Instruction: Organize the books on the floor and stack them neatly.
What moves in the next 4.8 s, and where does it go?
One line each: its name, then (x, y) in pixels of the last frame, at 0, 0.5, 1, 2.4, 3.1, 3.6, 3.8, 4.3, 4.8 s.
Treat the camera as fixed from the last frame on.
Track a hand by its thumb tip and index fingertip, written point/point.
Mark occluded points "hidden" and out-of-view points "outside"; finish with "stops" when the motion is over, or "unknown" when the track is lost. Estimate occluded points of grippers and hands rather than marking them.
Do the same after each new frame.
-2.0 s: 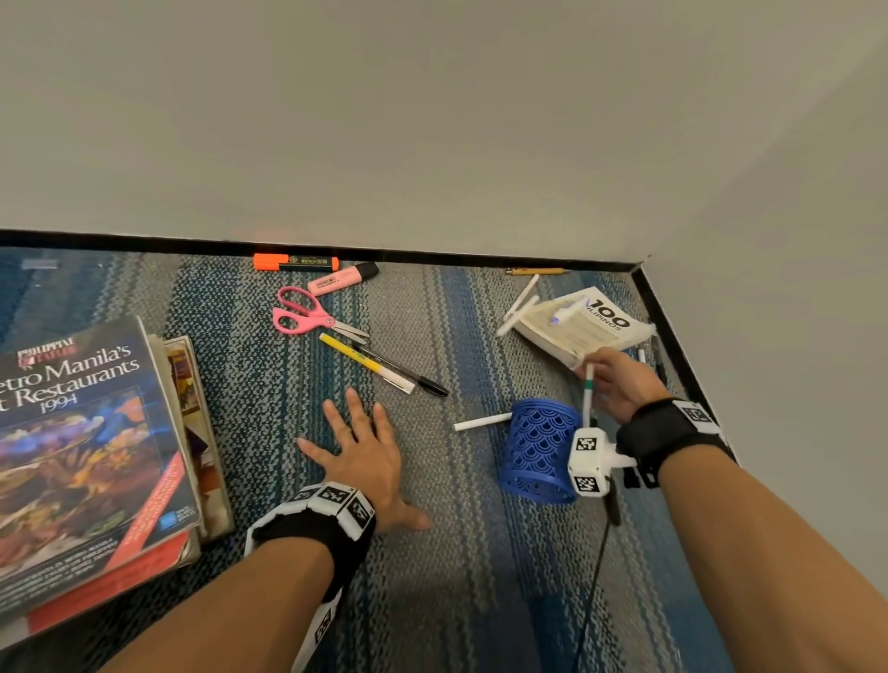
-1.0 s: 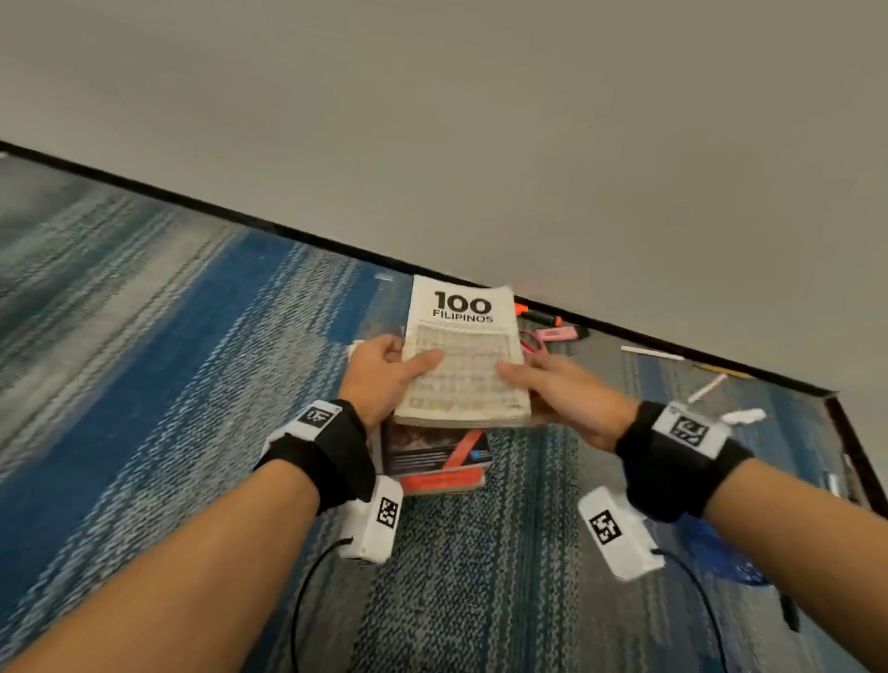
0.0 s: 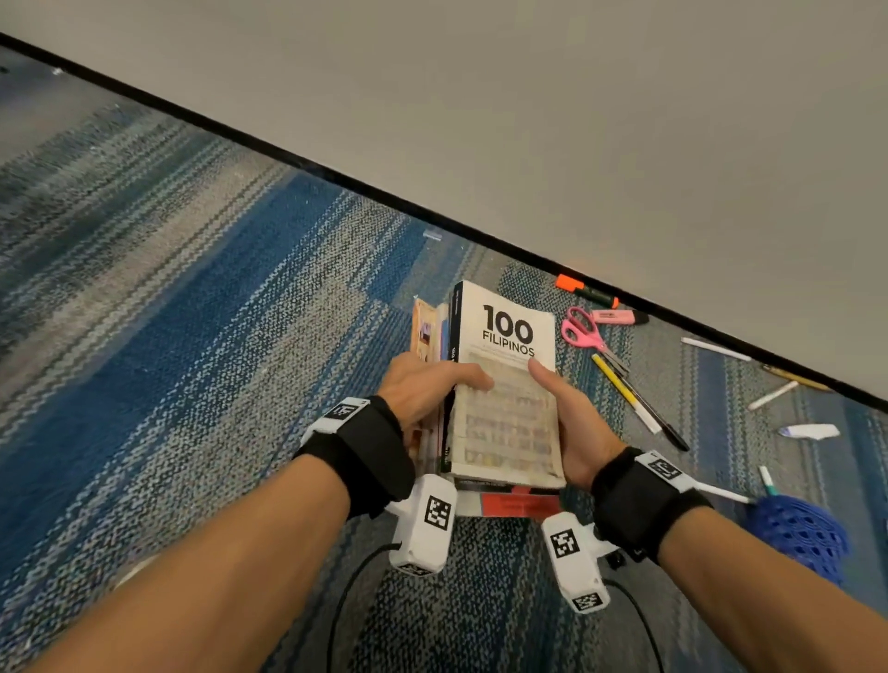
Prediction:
white 100 Filipinos book: (505, 386) (521, 314) (512, 365) hidden hidden hidden hidden hidden hidden
stack of books and magazines: (479, 416) (510, 321) (529, 299) hidden hidden hidden hidden hidden hidden
left hand: (492, 391)/(476, 374) (481, 340)/(471, 271) (482, 375)/(463, 285) unknown
right hand: (527, 367)/(489, 371) (532, 341)/(543, 278) (508, 397)/(543, 338) unknown

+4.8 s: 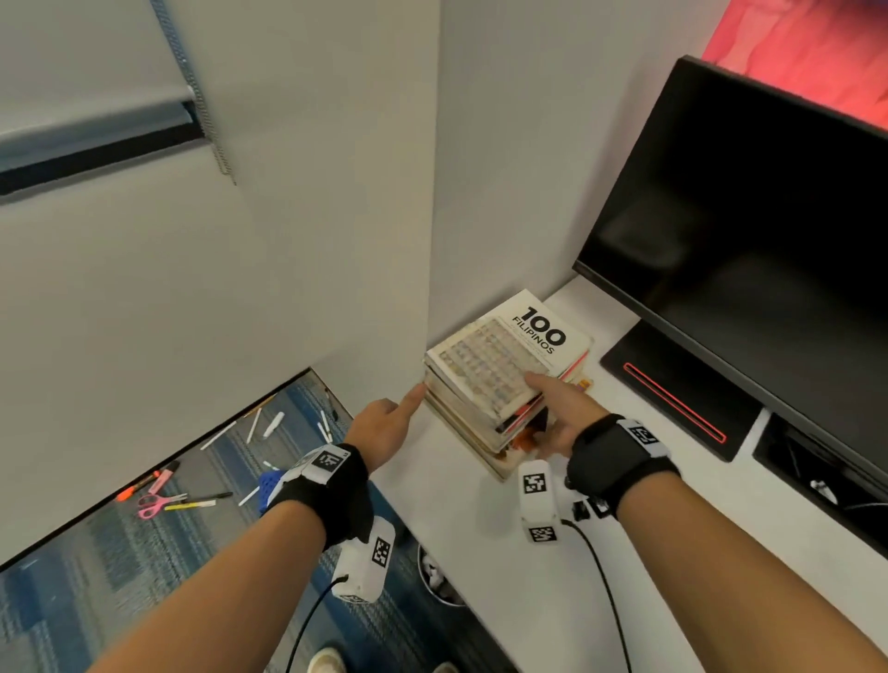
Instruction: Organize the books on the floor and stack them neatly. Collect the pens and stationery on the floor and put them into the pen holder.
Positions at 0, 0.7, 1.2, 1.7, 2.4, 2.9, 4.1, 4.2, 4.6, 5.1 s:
white 100 Filipinos book: (508, 355) (411, 377) hidden hidden hidden hidden hidden hidden hidden hidden
stack of books and magazines: (497, 402) (402, 429) hidden hidden hidden hidden hidden hidden hidden hidden
blue mesh pen holder: (271, 488) (271, 488) (271, 488) (271, 488) (254, 508) stops
white marker with gray band: (248, 497) (248, 497) (248, 497) (248, 497) (232, 476) (234, 474) (272, 443) (275, 443) (274, 468) (272, 432)
white marker with green band: (272, 467) (272, 467) (272, 467) (272, 467) (272, 467) (272, 467) (282, 466) (283, 462) (288, 467) (281, 432)
left hand: (421, 382)/(409, 419) (101, 530)/(93, 547) (73, 494)/(74, 502) (216, 502)/(217, 506) (223, 481)/(221, 487) (220, 469)/(222, 474) (266, 450)/(255, 457) (261, 448)/(256, 449) (266, 455)/(268, 449) (274, 435)/(274, 451)
right hand: (526, 374)/(519, 383) (180, 468)/(176, 471) (177, 463)/(186, 462) (256, 492)/(269, 463) (246, 495)/(256, 496) (276, 478)/(287, 464) (266, 449)/(259, 457) (271, 444)/(261, 461) (264, 464)/(267, 470) (274, 431)/(271, 444)

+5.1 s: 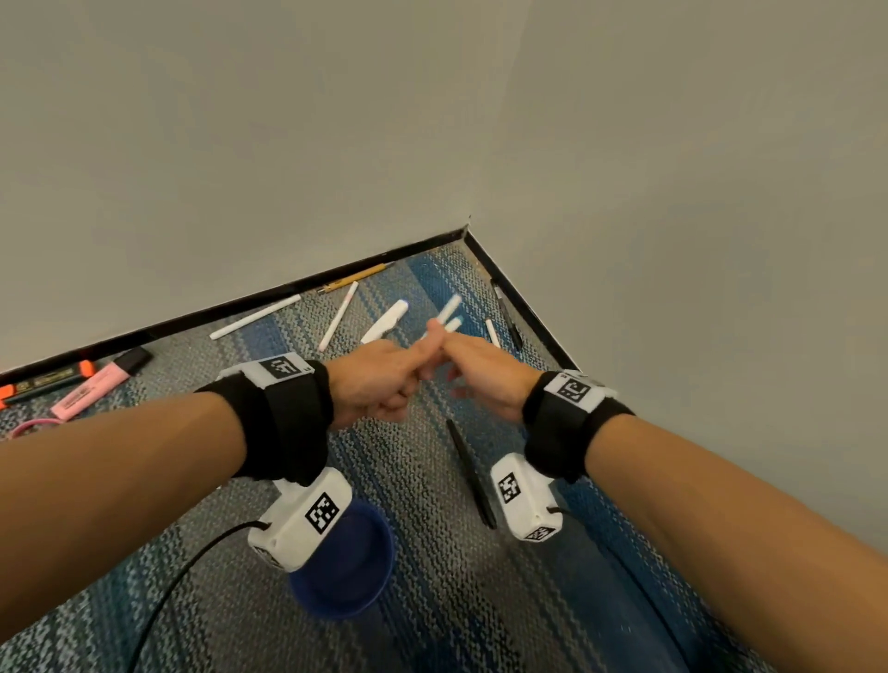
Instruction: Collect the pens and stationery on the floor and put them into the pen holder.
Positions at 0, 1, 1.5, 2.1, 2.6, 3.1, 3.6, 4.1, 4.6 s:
black capped ballpoint pen: (6, 465) (6, 465) (6, 465) (6, 465) (6, 465) (6, 465) (6, 465) (1, 502) outside
white marker with gray band: (441, 316) (362, 307) hidden hidden hidden hidden hidden hidden hidden
white marker with green band: (450, 327) (349, 305) hidden hidden hidden hidden hidden hidden hidden
white marker with blue band: hidden hidden (339, 294) (365, 314) (296, 313) (111, 271) (132, 400) (186, 422) (189, 210)
white marker with brown band: (493, 333) (337, 306) (345, 296) (368, 317) (299, 313) (109, 281) (106, 423) (160, 432) (204, 380)
slim black pen: (470, 472) (469, 449) (469, 437) (356, 417) (257, 400) hidden hidden hidden hidden
black and clear pen: (506, 315) (506, 315) (506, 315) (506, 315) (491, 324) hidden hidden hidden hidden
left hand: (445, 329)/(430, 377) (367, 326)/(367, 348) (343, 319)/(336, 352) (362, 332)/(346, 361) (310, 328)/(306, 362) (105, 318)/(103, 337) (51, 463)/(39, 453) (132, 460)/(121, 479) (139, 242)/(143, 239)
right hand: (434, 320)/(414, 357) (329, 380)/(331, 384) (460, 439)/(478, 450) (479, 357)/(468, 332) (474, 335)/(483, 321) (154, 386)/(166, 375) (224, 450)/(225, 441) (238, 467)/(248, 441) (191, 318)/(195, 306)

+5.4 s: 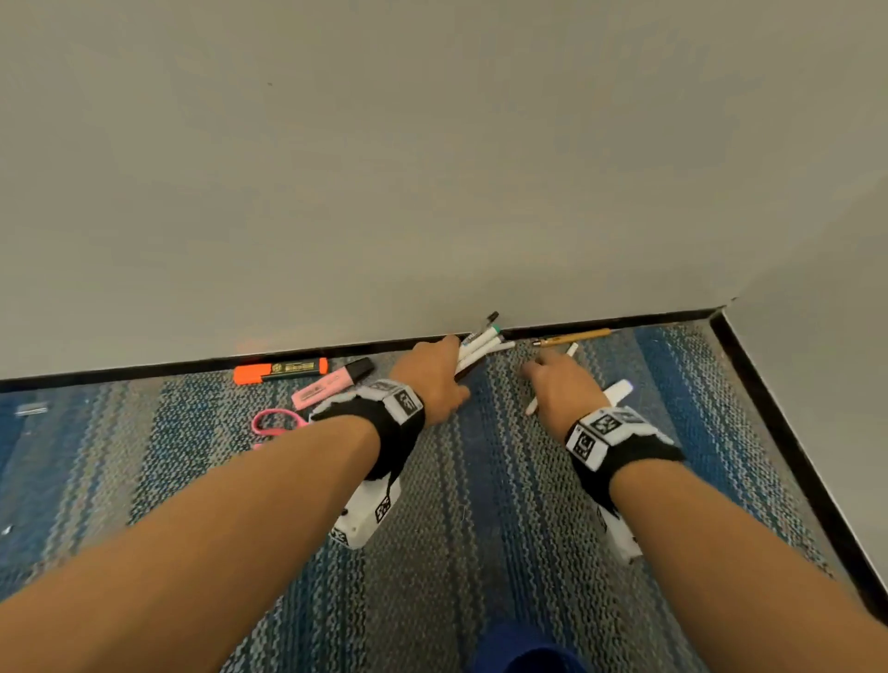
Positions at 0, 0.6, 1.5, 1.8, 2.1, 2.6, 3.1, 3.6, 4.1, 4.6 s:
blue mesh pen holder: (524, 652) (524, 652) (524, 652) (524, 652) (524, 652) (537, 542) (512, 486) (486, 479) (435, 421) (405, 420)
yellow pen with white cap: hidden hidden (583, 408) hidden hidden hidden (561, 445) (495, 466) (396, 385) (358, 372)
black capped ballpoint pen: hidden hidden (579, 457) (577, 525) hidden hidden hidden hidden hidden hidden
white marker with blue band: (479, 343) (489, 353) (584, 306) (577, 338) (571, 371) (557, 333) (550, 385) (495, 425) (388, 362) (348, 356)
white marker with brown band: (481, 351) (511, 340) (599, 309) (600, 349) (587, 377) (574, 339) hidden hidden hidden hidden
slim black pen: hidden hidden (533, 456) (541, 486) (488, 524) (555, 491) hidden hidden hidden hidden
plain white pen: (497, 347) (502, 373) (641, 372) (599, 415) hidden hidden hidden hidden hidden hidden
plain white pen: (552, 377) (526, 347) (630, 426) (596, 461) hidden hidden hidden hidden hidden hidden
orange mechanical pencil: (572, 337) (572, 337) (572, 337) (572, 337) (572, 337) (572, 337) (572, 337) (572, 337) (548, 342) hidden
left hand: (465, 385)/(453, 360) (473, 380)/(468, 353) (628, 363)/(618, 384) (685, 370)/(665, 435) (661, 468)/(598, 451) (642, 365)/(622, 432) (625, 466)/(578, 409) (477, 547)/(511, 421) (414, 455)/(436, 381) (393, 447)/(398, 392)
right hand: (543, 400)/(528, 374) (524, 379)/(522, 341) (604, 402)/(590, 411) (585, 417)/(603, 455) (560, 513)/(586, 424) (511, 646)/(551, 516) (492, 537)/(542, 402) (462, 527)/(488, 412) (556, 358)/(551, 335) (529, 347)/(525, 333)

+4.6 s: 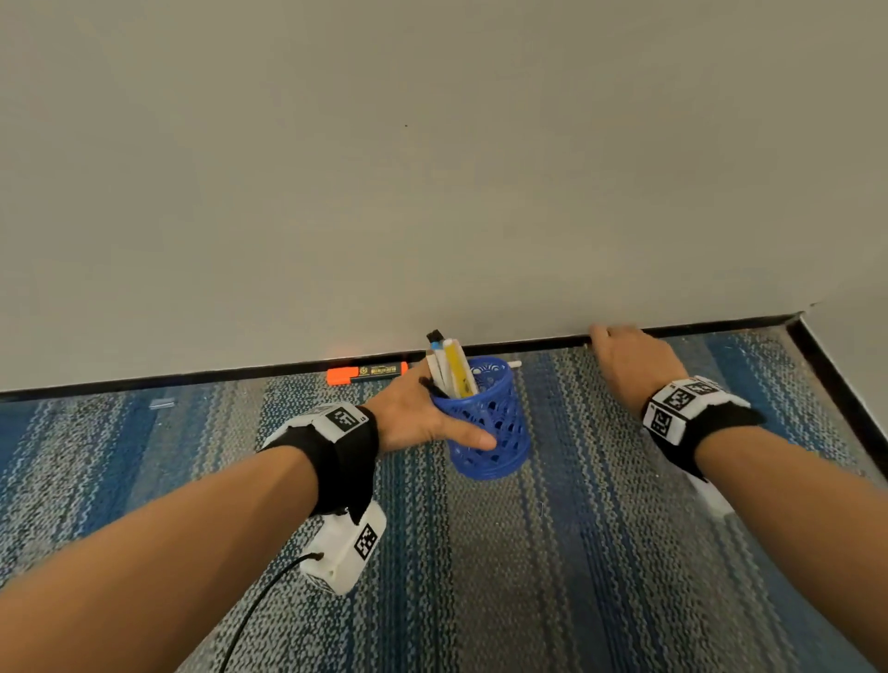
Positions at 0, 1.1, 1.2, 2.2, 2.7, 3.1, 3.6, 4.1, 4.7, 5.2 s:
blue mesh pen holder: (483, 420) (369, 481) (365, 485) (509, 479) (362, 465) (254, 517) (293, 516) (295, 512) (373, 482) (381, 479)
orange and black highlighter: (366, 372) (366, 372) (366, 372) (366, 372) (366, 372) (366, 372) (370, 379) (318, 395) (365, 417) (386, 438)
pink highlighter: (416, 386) (416, 386) (416, 386) (416, 386) (402, 396) (391, 403) (377, 381) (329, 369) (383, 385) (352, 414)
yellow pen with white cap: (458, 370) (383, 414) (379, 422) (564, 434) (386, 450) (240, 464) (272, 463) (271, 462) (334, 446) (390, 432)
white marker with blue band: (440, 358) hidden hidden (538, 412) (368, 434) (224, 452) (258, 456) hidden hidden hidden
orange mechanical pencil: hidden (391, 422) (384, 432) hidden hidden (225, 478) (257, 475) hidden hidden hidden
white correction pen with blue tip: (685, 413) (685, 413) (685, 413) (677, 441) (416, 436) (246, 494) (278, 487) (277, 488) (336, 480) (389, 472)
left hand: (485, 442)/(483, 392) (393, 489)/(358, 443) (393, 499)/(347, 453) (555, 510)/(513, 421) (389, 493)/(362, 413) (252, 546)/(201, 479) (289, 540)/(244, 484) (294, 537)/(246, 490) (379, 525)/(347, 445) (392, 523)/(361, 451)
right hand: (603, 352)/(598, 339) (514, 391)/(502, 376) (510, 396)/(501, 383) (690, 436)/(679, 407) (391, 435)/(379, 408) (409, 404)/(398, 380) (377, 398)/(387, 373) (309, 417)/(318, 397) (337, 400)/(370, 408) (333, 374)/(354, 385)

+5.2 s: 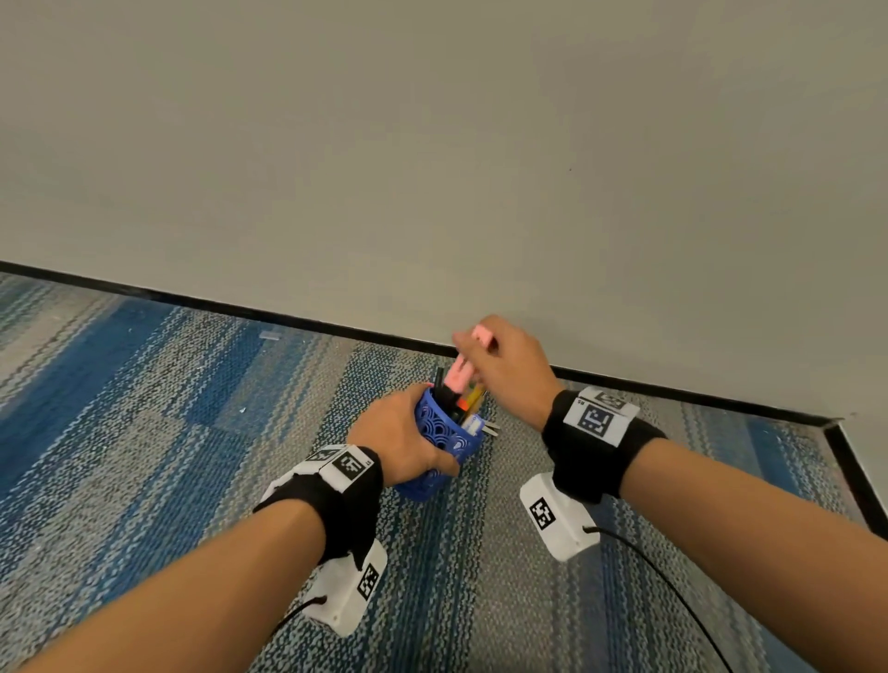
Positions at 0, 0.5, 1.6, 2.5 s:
blue mesh pen holder: (437, 447) (388, 433) (458, 208) hidden
pink scissors: (487, 427) (443, 406) (495, 144) hidden
orange and black highlighter: (463, 405) (398, 396) hidden hidden
pink highlighter: (465, 365) (380, 389) hidden hidden
yellow pen with white cap: (475, 397) (408, 379) (522, 115) hidden
white correction pen with blue tip: (473, 423) (413, 404) hidden hidden
left hand: (460, 468)/(444, 408) (415, 446)/(376, 411) (511, 269)/(426, 174) unknown
right hand: (454, 334)/(462, 350) (440, 431)/(452, 386) (506, 112)/(593, 161) unknown

